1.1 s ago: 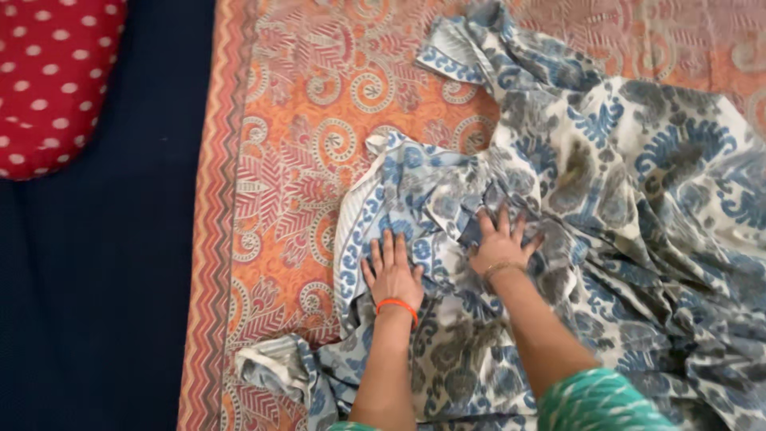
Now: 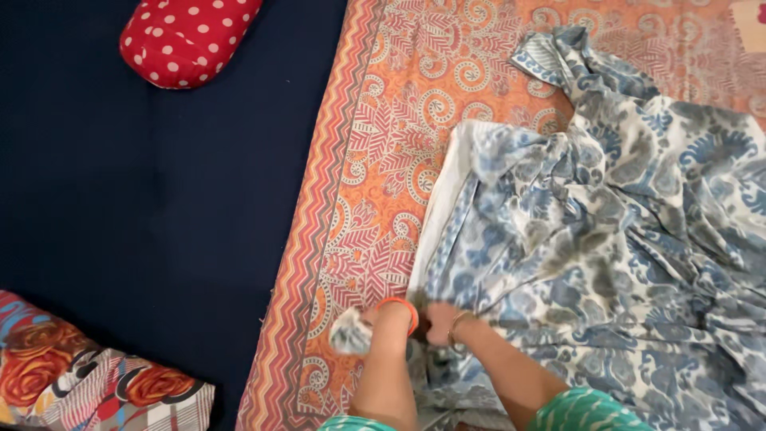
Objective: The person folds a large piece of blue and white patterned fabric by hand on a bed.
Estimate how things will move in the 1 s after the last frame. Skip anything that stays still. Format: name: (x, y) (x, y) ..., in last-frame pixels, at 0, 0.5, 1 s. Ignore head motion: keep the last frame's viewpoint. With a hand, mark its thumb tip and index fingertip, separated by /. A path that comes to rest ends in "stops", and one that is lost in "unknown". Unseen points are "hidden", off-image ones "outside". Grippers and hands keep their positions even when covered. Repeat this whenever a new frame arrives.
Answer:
blue and white patterned fabric: (592, 245) (610, 266) (611, 274)
left hand: (409, 333)/(398, 322) (433, 331)/(420, 307) (452, 320)/(433, 286)
right hand: (434, 331)/(429, 322) (449, 322)/(443, 312) (460, 318)/(455, 305)

